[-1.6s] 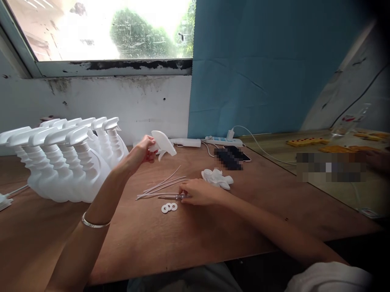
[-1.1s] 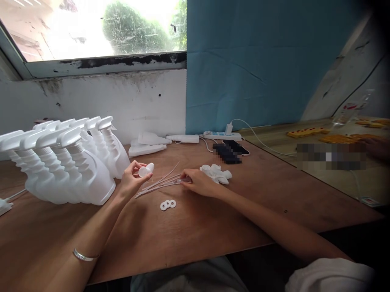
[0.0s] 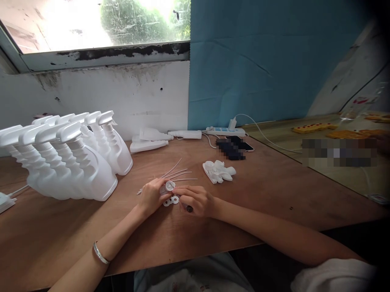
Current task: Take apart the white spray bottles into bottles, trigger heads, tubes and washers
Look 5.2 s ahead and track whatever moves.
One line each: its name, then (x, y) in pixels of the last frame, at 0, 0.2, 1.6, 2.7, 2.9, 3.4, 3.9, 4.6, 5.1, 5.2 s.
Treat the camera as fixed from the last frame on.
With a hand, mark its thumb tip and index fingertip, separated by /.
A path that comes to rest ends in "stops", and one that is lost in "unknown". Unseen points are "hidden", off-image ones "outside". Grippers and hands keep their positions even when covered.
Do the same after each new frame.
white trigger spray head: (169, 187) (169, 187) (169, 190) (171, 192) (170, 191) (170, 190) (165, 183) (191, 172) (205, 172) (204, 174)
small clear-handled screwdriver: (184, 204) (185, 205) (189, 176) (190, 177) (189, 177) (189, 177) (188, 183) (169, 214) (173, 212) (174, 209)
left hand: (172, 192)/(171, 185) (172, 192)/(170, 186) (171, 195)/(173, 187) (171, 193)/(174, 186) (172, 192)/(175, 186) (172, 192)/(174, 185) (164, 184)/(169, 178) (196, 167)/(188, 163) (211, 170)/(199, 164) (205, 167)/(193, 162)
right hand: (181, 201)/(181, 206) (181, 204)/(183, 206) (186, 174)/(189, 176) (188, 167)/(191, 170) (188, 169)/(192, 171) (188, 169)/(191, 172) (185, 178)/(187, 181) (178, 254)/(178, 244) (176, 247)/(175, 240) (175, 241)/(174, 237)

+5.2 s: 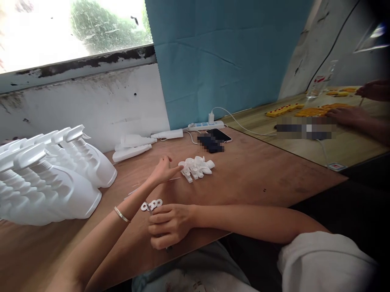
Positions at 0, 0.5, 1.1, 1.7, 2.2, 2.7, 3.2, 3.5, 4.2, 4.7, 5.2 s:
small clear-handled screwdriver: (151, 213) (154, 208) (154, 200) stops
white plastic bottle: (76, 195) (78, 196) (77, 183) (147, 172) (152, 179) (145, 172) (144, 170) (154, 155) (175, 140) (167, 144) (162, 145)
white trigger spray head: (29, 157) (26, 152) (21, 146) (56, 144) (58, 175) (63, 164) (45, 163) (65, 149) outside (30, 142) (118, 157)
thin white dip tube: hidden hidden hidden hidden hidden hidden hidden hidden (63, 116) (114, 123) (173, 87)
left hand: (183, 165)/(172, 162) (57, 143)/(39, 137) (39, 151)/(16, 133) (88, 163)/(76, 141) (85, 183)/(85, 169) (82, 175)/(83, 164) (76, 172)/(73, 164) (87, 152)/(83, 145) outside (61, 135)/(49, 131) (120, 139)/(124, 141)
right hand: (156, 244)/(156, 240) (157, 211)/(151, 205) (152, 212)/(148, 187) (163, 173)/(156, 173) (166, 171)/(159, 173) (163, 177)/(158, 169) (161, 180)/(165, 166) (174, 160)/(178, 155) (190, 137)/(184, 135) (174, 148)/(171, 140) (121, 143)/(117, 141)

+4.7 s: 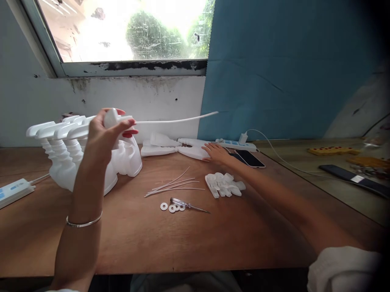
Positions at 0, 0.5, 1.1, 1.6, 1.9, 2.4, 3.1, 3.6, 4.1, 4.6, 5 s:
small clear-handled screwdriver: (184, 204) (184, 204) (184, 204) (184, 204) (184, 204) (177, 201) (183, 196) (180, 198) (182, 202) (183, 200) (186, 189)
white trigger spray head: (115, 120) (169, 152) (176, 158) (174, 158) (174, 158) (154, 183) (160, 191) stops
thin white dip tube: (177, 121) (254, 103) (235, 113) (208, 115) (173, 180) hidden hidden hidden hidden hidden hidden
left hand: (136, 121)/(125, 115) (175, 136)/(177, 139) (181, 144)/(184, 143) (181, 143)/(182, 147) (184, 147)/(185, 149) (160, 170)/(161, 175) (166, 178)/(165, 186) stops
right hand: (203, 157)/(201, 149) (179, 141)/(174, 137) (187, 142)/(184, 147) (191, 142)/(189, 149) (186, 179)/(185, 180) (179, 197)/(184, 196) (187, 211)/(187, 220) (186, 212)/(184, 216) (182, 207)/(185, 216) (181, 204)/(182, 210) (185, 192)/(192, 196)

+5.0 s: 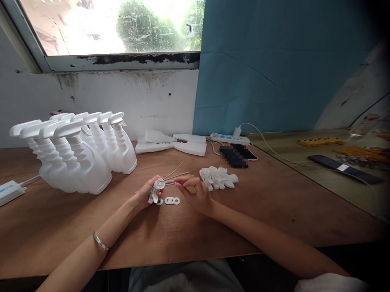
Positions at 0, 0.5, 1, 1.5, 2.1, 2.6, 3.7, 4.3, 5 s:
small clear-handled screwdriver: (177, 183) (182, 181) (181, 178) (177, 187) (176, 191) stops
white trigger spray head: (157, 189) (156, 189) (156, 196) (158, 182) (157, 183) (169, 192) (219, 164) (215, 168) hidden
white plastic bottle: (126, 153) (126, 153) (126, 153) (126, 153) (126, 153) (126, 153) (126, 153) (126, 153) (147, 156)
white trigger spray head: (116, 118) (116, 118) (116, 118) (116, 118) (116, 118) (116, 118) (116, 118) (116, 118) (168, 128)
left hand: (162, 177)/(161, 185) (161, 176)/(161, 183) (166, 183)/(164, 191) (165, 183)/(157, 185) (156, 169)/(160, 182) (167, 176)/(174, 186) (170, 183)/(168, 186) (157, 176)/(158, 178) (152, 174)/(150, 171)
right hand: (178, 187)/(185, 190) (181, 181)/(191, 184) (181, 178)/(191, 177) (175, 186)/(183, 184) (172, 192)/(176, 188) (172, 191)/(172, 184) (223, 162)/(218, 161) (182, 143)/(178, 138) unknown

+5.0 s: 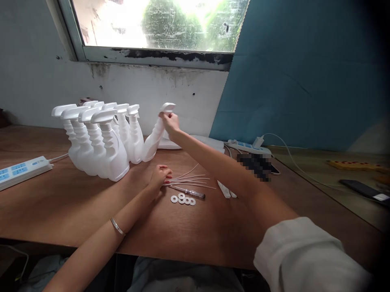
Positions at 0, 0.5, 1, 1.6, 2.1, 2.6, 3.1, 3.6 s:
white plastic bottle: (168, 152) (188, 157) (186, 163) (188, 153) (188, 155) (173, 158) (170, 156) (174, 155)
white trigger spray head: (195, 127) (235, 140) (237, 134) (234, 145) (234, 137) (294, 120) (278, 112) (191, 155)
left hand: (172, 170)/(169, 167) (181, 170)/(172, 154) (168, 160)/(170, 160) (174, 165)/(161, 145) (164, 156)/(168, 159) (155, 157)/(157, 159) (159, 160)/(160, 159) (161, 162)/(162, 160)

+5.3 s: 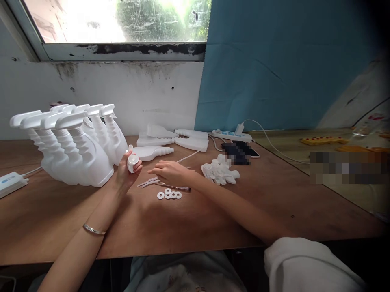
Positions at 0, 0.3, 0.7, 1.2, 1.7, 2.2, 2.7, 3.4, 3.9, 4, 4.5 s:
small clear-handled screwdriver: (177, 187) (176, 187) (175, 186) (180, 172) (178, 185) (176, 187) (183, 182) (182, 183) (178, 189) stops
white trigger spray head: (132, 161) (132, 161) (140, 166) (150, 171) (156, 174) (157, 179) (158, 181) (156, 181) (156, 173) (156, 174) (157, 184)
left hand: (134, 151)/(133, 158) (134, 153)/(133, 158) (143, 160)/(143, 161) (153, 165)/(150, 168) (161, 169)/(157, 173) (165, 174)/(159, 177) (167, 175)/(163, 179) (166, 176)/(161, 181) (162, 172)/(156, 173) (163, 173)/(156, 174) (163, 182)/(160, 184)

